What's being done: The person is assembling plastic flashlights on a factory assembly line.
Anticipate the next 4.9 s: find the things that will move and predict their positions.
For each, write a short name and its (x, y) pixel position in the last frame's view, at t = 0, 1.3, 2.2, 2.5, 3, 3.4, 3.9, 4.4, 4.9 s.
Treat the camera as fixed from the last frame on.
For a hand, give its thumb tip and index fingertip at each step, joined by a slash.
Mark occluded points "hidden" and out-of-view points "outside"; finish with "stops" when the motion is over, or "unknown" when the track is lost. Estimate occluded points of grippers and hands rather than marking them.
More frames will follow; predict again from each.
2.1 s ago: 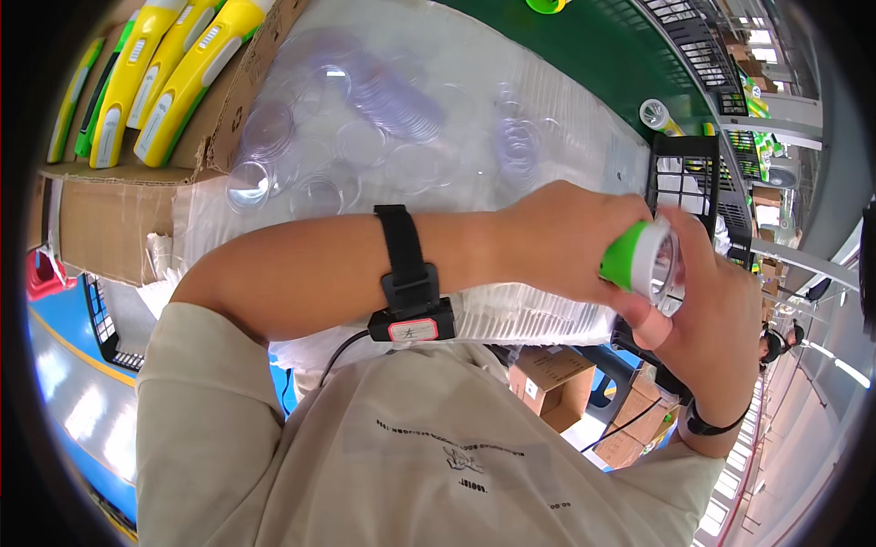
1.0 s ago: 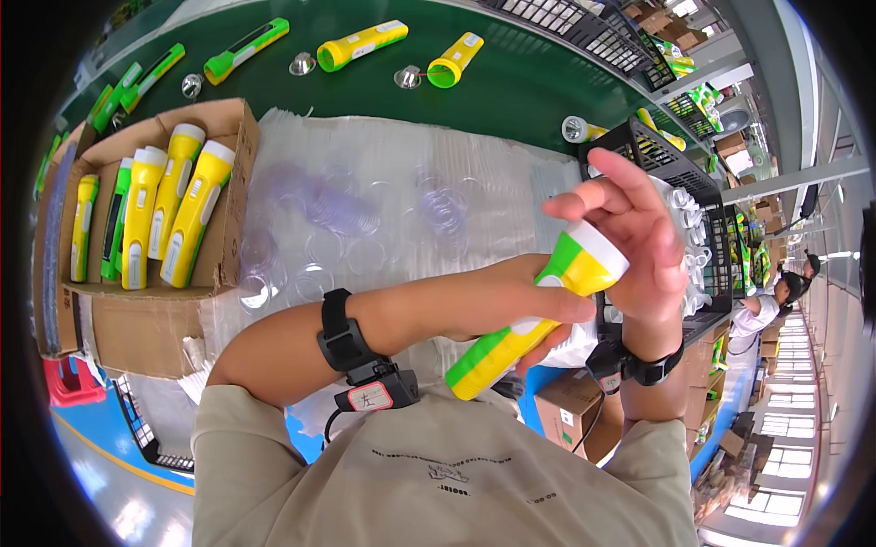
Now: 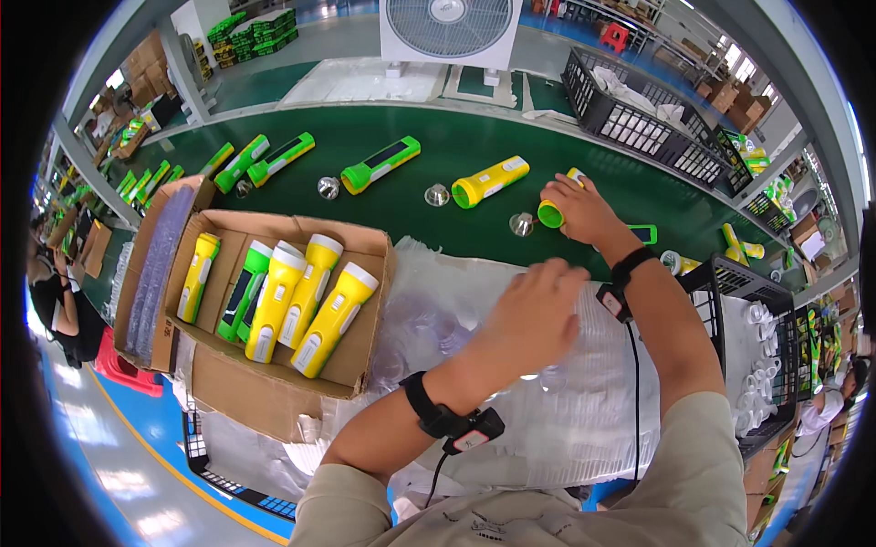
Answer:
green and yellow flashlight: (563, 198) (590, 449) (616, 436) (601, 439) (600, 450) (603, 449) (578, 436) (588, 430) (598, 426)
silver reflector cup: (521, 224) hidden (622, 430) (608, 434) (604, 451) (607, 449) (568, 435) (581, 427) (600, 424)
clear plastic lens: hidden hidden (649, 334) (642, 432) (620, 451) (619, 448) (600, 443) (607, 432) (613, 429)
left hand: (570, 323)/(588, 273) (610, 504)/(627, 493) (626, 448)/(655, 392) (619, 458)/(642, 416) (603, 481)/(636, 429) (611, 477)/(635, 428) (598, 467)/(616, 422) (603, 465)/(622, 412) (609, 464)/(629, 404)
right hand: (567, 223)/(547, 194) (609, 379)/(607, 360) (658, 329)/(652, 319) (652, 422)/(649, 398) (624, 452)/(634, 379) (638, 463)/(627, 390) (750, 414)/(741, 380) (709, 428)/(721, 430) (738, 398)/(749, 361)

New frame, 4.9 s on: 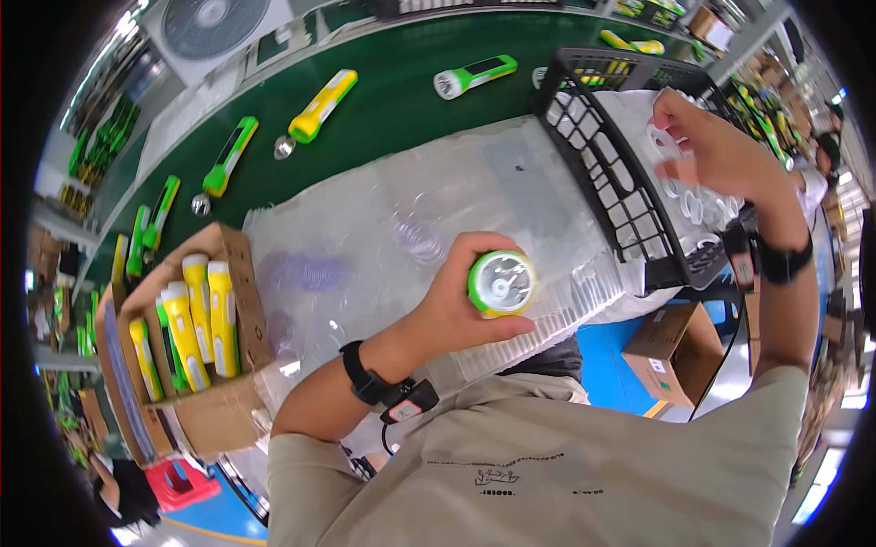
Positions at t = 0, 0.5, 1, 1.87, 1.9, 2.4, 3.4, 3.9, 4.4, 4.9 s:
green and yellow flashlight: (498, 284) (542, 281) (579, 249) (556, 246) (557, 244) (588, 254) (523, 324) (513, 261) (479, 171) (454, 112)
green and yellow flashlight: (323, 105) (323, 105) (323, 105) (323, 105) (323, 105) (323, 105) (323, 105) (323, 105) (323, 105) (337, 161)
silver reflector cup: (504, 282) hidden hidden hidden hidden hidden (524, 342) (521, 265) hidden hidden
silver reflector cup: (283, 146) (283, 146) (283, 146) (283, 146) (283, 146) (283, 146) (283, 146) (283, 146) (283, 146) (305, 155)
clear plastic lens: (504, 282) hidden hidden hidden hidden hidden (507, 347) (511, 268) hidden hidden
white plastic ring: (665, 139) (527, 284) (553, 252) (551, 239) (552, 238) (574, 253) (524, 344) (519, 265) hidden hidden
left hand: (528, 324)/(506, 245) (540, 309)/(540, 243) (561, 304)/(544, 241) (544, 308)/(530, 270) (536, 299)/(519, 262) (541, 320)/(542, 285) (521, 331)/(538, 285) (498, 276)/(481, 231) (399, 186)/(365, 133) (309, 152)/(260, 136)
right hand: (668, 181)/(658, 132) (561, 306)/(483, 279) (535, 307)/(522, 215) (519, 296)/(528, 223) (514, 283)/(529, 222) (522, 265)/(472, 182) (495, 434)/(428, 283) (460, 352)/(432, 150) (395, 111)/(357, 83) (350, 195)/(327, 139)

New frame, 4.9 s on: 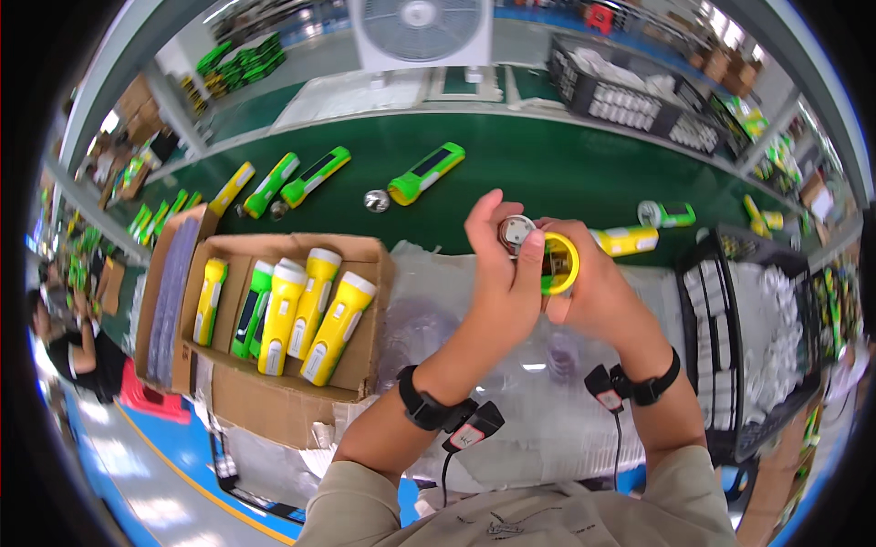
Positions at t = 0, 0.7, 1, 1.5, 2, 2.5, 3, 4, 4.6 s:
green and yellow flashlight: (554, 263) (637, 421) (644, 398) (644, 434) (644, 430) (632, 408) (622, 401) (627, 417) (628, 400)
silver reflector cup: (516, 234) (575, 329) (598, 372) (629, 436) (645, 424) (635, 402) (620, 392) (629, 418) (583, 395)
clear plastic lens: hidden hidden hidden hidden (581, 315) (641, 406) (629, 397) (636, 417) (623, 399)
left hand: (537, 242)/(491, 194) (634, 460)/(658, 445) (638, 465)/(653, 420) (628, 449)/(648, 431) (632, 448)/(665, 409) (631, 433)/(658, 370) (624, 423)/(644, 375) (632, 451)/(653, 394) (623, 435)/(630, 372)
right hand: (541, 291)/(545, 232) (599, 450)/(619, 408) (594, 440)/(619, 387) (669, 397)/(646, 359) (590, 316)/(585, 299) (660, 439)/(645, 415) (668, 441)/(648, 403) (643, 423)/(628, 331) (771, 392)/(776, 379)

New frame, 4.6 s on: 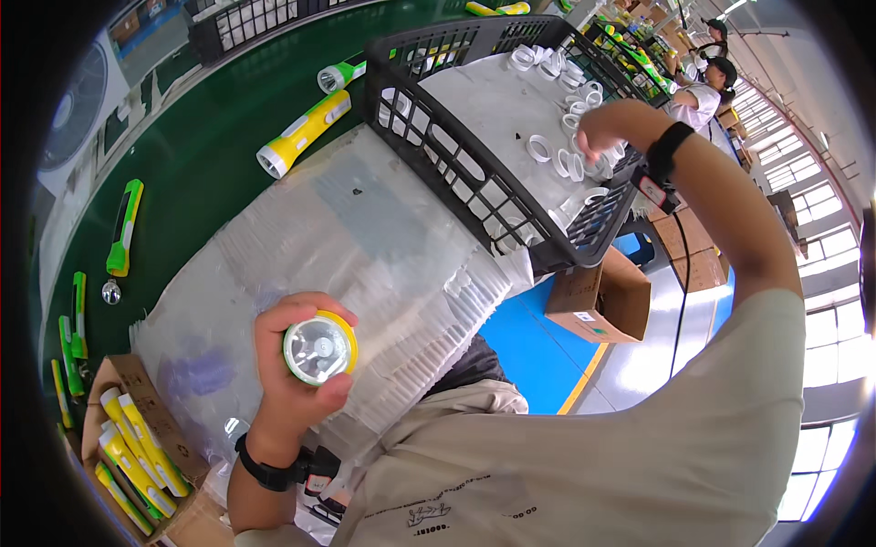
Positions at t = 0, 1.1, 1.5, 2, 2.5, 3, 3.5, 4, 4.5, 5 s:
green and yellow flashlight: (320, 347) (288, 377) (295, 372) (304, 367) (315, 364) (316, 368) (287, 371) (247, 402) (267, 438) (200, 359)
silver reflector cup: (318, 349) (337, 337) (361, 305) (403, 276) (409, 270) (399, 266) (370, 266) (355, 266) (340, 266) (324, 266)
clear plastic lens: (318, 349) (337, 337) (361, 305) hidden hidden hidden hidden hidden hidden hidden
white plastic ring: hidden (366, 267) (333, 310) (267, 404) (253, 422) (262, 422) (273, 377) (244, 369) (271, 409) (248, 336)
left hand: (355, 386)/(306, 311) (364, 382)/(320, 287) (401, 357)/(343, 278) (392, 337)/(354, 281) (400, 332)/(366, 270) (403, 329)/(364, 275) (397, 312)/(362, 262) (366, 322)/(349, 291) (395, 356)/(363, 314) (296, 301)/(256, 263)
right hand: (591, 161)/(589, 145) (397, 262)/(388, 251) (402, 276)/(366, 243) (403, 323)/(313, 311) (369, 380)/(305, 292) (356, 386)/(315, 283) (342, 342)/(329, 252) (264, 296)/(235, 251) (322, 340)/(264, 223) (318, 330)/(321, 142)

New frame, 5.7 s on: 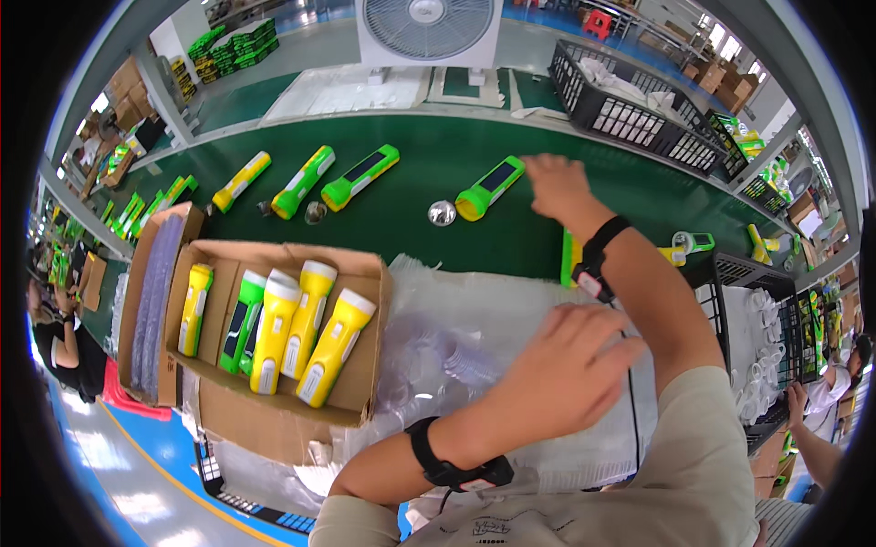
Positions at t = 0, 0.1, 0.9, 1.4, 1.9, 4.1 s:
green and yellow flashlight: (490, 187) (507, 185) (651, 452) (642, 464) (646, 438) (632, 432)
silver reflector cup: (442, 213) (442, 213) (621, 436) (628, 472) (628, 425) (585, 403)
clear plastic lens: hidden hidden hidden hidden (602, 335) (592, 406)
white plastic ring: (598, 228) (586, 208) stops
left hand: (611, 370)/(642, 336) (582, 330)/(601, 287) (620, 458)/(644, 443) (615, 488)/(641, 478) (623, 452)/(653, 410) (598, 427)/(607, 386)
right hand: (540, 199)/(527, 170) (509, 207)/(485, 180) (587, 482)/(615, 419) (631, 367)/(617, 350) (606, 336)/(605, 328) (719, 384)/(730, 365)

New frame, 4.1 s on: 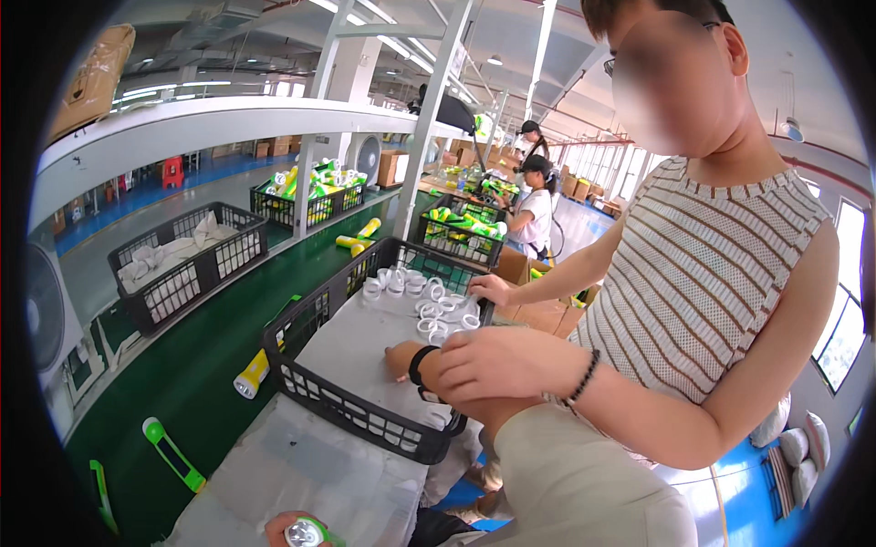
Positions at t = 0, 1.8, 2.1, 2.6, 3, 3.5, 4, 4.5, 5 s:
green and yellow flashlight: (312, 535) (304, 541) (315, 531) (328, 525) (329, 512) (328, 514) (329, 532) (318, 513) (341, 528)
silver reflector cup: (302, 535) (293, 542) (316, 529) (340, 517) (332, 498) (333, 500) hidden hidden hidden
clear plastic lens: (302, 535) (293, 542) (316, 529) (340, 517) (332, 498) (333, 500) hidden hidden hidden
white plastic ring: hidden (337, 374) (335, 475) (317, 532) (327, 504) (311, 526) (314, 520) (329, 484) (339, 492)
left hand: (326, 538)/(292, 515) outside/(279, 519) (359, 540)/(298, 504) (359, 529)/(318, 498) (363, 522)/(328, 494) (354, 519)/(317, 492) (365, 536)/(338, 510) (340, 543)/(306, 517) (370, 546)/(350, 527)
right hand: (393, 382)/(389, 359) (364, 355)/(322, 363) (365, 499)/(302, 448) (355, 519)/(292, 534) (373, 502)/(321, 491) (340, 540)/(283, 513) (304, 531)/(302, 508) (358, 473)/(299, 422) (356, 494)/(288, 450)

